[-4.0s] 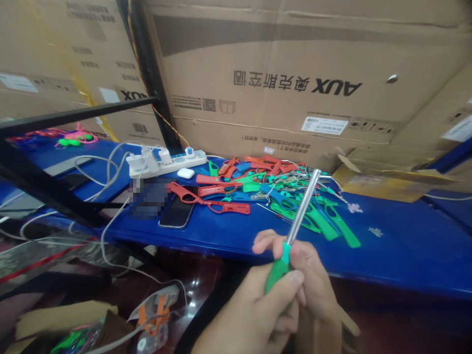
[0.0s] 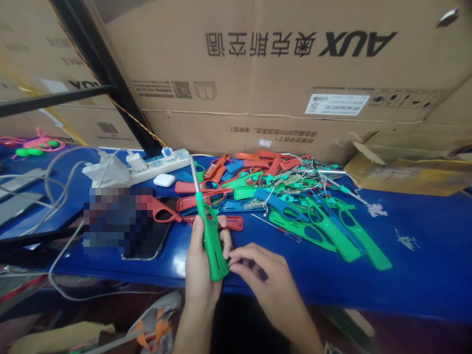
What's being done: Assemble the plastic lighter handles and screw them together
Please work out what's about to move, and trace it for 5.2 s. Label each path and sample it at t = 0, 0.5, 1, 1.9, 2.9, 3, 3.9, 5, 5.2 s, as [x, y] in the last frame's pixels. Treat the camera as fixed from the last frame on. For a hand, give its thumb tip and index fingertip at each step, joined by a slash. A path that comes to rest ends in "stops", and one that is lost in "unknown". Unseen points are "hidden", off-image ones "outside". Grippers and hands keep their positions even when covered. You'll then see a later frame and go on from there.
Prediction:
green utility lighter with metal nozzle: [206, 221] [206, 222] [188, 228] [201, 221] [212, 215] stops
small screwdriver with purple and red handle: [282, 230] [282, 230] [282, 230] [282, 230] [278, 255] [278, 255] [276, 261] [277, 253] [275, 249]
left hand: [204, 212]/[223, 221] [201, 217]/[222, 224] [182, 221]/[212, 222] [211, 216]/[225, 235] [212, 213]/[232, 236] [212, 214]/[230, 243] [212, 216]/[230, 245] stops
right hand: [232, 265]/[226, 266] [229, 270]/[222, 275] [217, 282]/[208, 260] [295, 246]/[295, 235] [305, 251]/[297, 242] [305, 251]/[297, 242] [280, 254]/[289, 240] [287, 249]/[295, 232] [293, 250]/[300, 224]

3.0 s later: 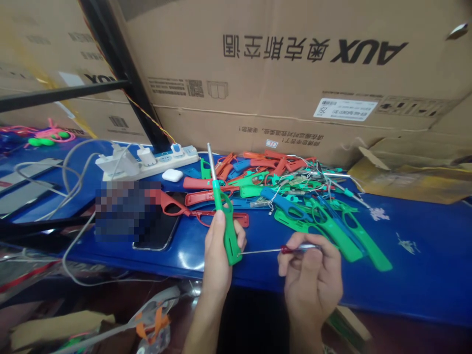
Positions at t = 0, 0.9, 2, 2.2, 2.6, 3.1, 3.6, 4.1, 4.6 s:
right hand: [312, 246]/[304, 238] [287, 249]/[297, 236] [294, 245]/[303, 228] [300, 245]/[307, 221] [294, 246]/[299, 231] [307, 245]/[306, 218] [294, 244]/[302, 225] [299, 246]/[300, 224] [296, 243]/[300, 222]

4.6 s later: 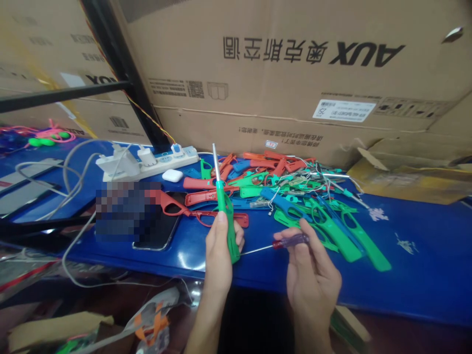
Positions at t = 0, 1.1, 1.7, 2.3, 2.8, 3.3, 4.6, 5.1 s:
green utility lighter with metal nozzle: [224, 208] [226, 209] [223, 208] [213, 206] [245, 208] [279, 203] [320, 204] hidden
small screwdriver with purple and red handle: [278, 245] [278, 250] [272, 256] [294, 235] [276, 236] stops
left hand: [223, 210]/[238, 236] [223, 210]/[237, 237] [221, 207]/[233, 233] [218, 212]/[229, 225] [260, 230]/[245, 218] [268, 237]/[271, 218] [261, 230]/[267, 223] [261, 228]/[266, 222]
right hand: [296, 243]/[300, 222] [288, 248]/[295, 236] [272, 254]/[286, 252] [303, 237]/[311, 231] [268, 246]/[270, 230] [288, 225]/[288, 219] [327, 224]/[317, 217] unknown

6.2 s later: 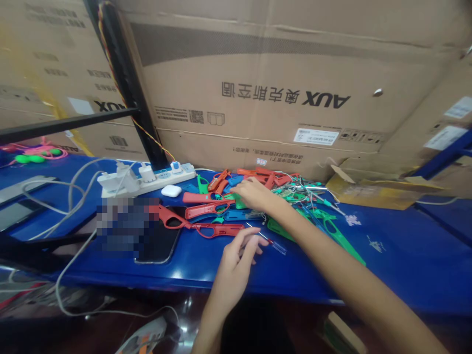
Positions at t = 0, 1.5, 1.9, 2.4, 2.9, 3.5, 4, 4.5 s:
green lighter handle half-shell: [243, 201] [269, 250] [264, 256] [258, 255] stops
metal nozzle tube with teal collar and wires: hidden hidden hidden [247, 169] [231, 227] [233, 256] [240, 271] [229, 243]
left hand: [256, 235]/[262, 231] [277, 199]/[280, 202] [280, 189]/[274, 181] [244, 172]/[251, 185] [240, 236]/[247, 226] [229, 259]/[237, 247] [234, 274]/[252, 259] [229, 247]/[234, 240]
right hand: [232, 201]/[229, 191] [262, 256]/[269, 235] [259, 255]/[262, 241] [265, 252]/[269, 237] [253, 255]/[251, 240] [250, 265]/[239, 261] [247, 279]/[240, 272] [269, 259]/[262, 252]

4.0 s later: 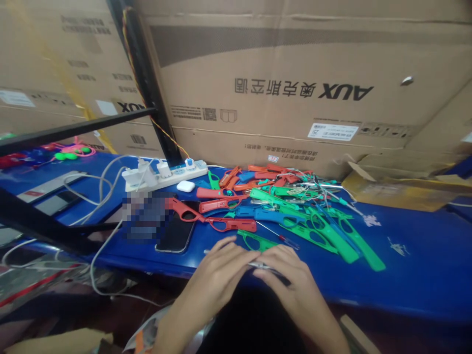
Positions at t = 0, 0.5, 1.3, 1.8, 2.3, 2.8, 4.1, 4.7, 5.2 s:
green lighter handle half-shell: [261, 243] [261, 243] [261, 243] [261, 243] [261, 243] [273, 249] stops
metal nozzle tube with teal collar and wires: [253, 264] [241, 237] [244, 246] [243, 247] [244, 248] [241, 247] [248, 249] [249, 250] [247, 245]
left hand: [247, 266]/[265, 253] [241, 241]/[246, 234] [244, 248]/[252, 246] [243, 248]/[249, 248] [245, 250]/[251, 247] [244, 250]/[246, 245] [248, 257]/[252, 254] [250, 256]/[251, 253] [257, 237]/[256, 234]
right hand: [260, 272]/[253, 265] [281, 255]/[273, 248] [282, 257]/[276, 255] [281, 258]/[271, 254] [278, 258]/[274, 258] [275, 263]/[272, 257] [274, 259]/[267, 249] stops

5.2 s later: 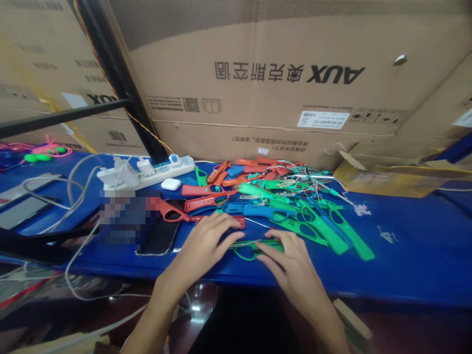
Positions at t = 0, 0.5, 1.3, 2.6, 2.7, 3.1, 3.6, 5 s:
left hand: [243, 234]/[243, 231] [220, 209]/[216, 206] [243, 243]/[245, 244] [248, 242]/[245, 243] [248, 243]/[245, 244] [243, 239]/[249, 243] [236, 239]/[246, 234] [236, 240]/[237, 245]
right hand: [260, 256]/[254, 245] [263, 252]/[259, 244] [264, 253]/[262, 252] [267, 253]/[259, 251] [267, 253]/[259, 251] [267, 252]/[258, 248] [270, 251]/[249, 244] [269, 252]/[250, 246]

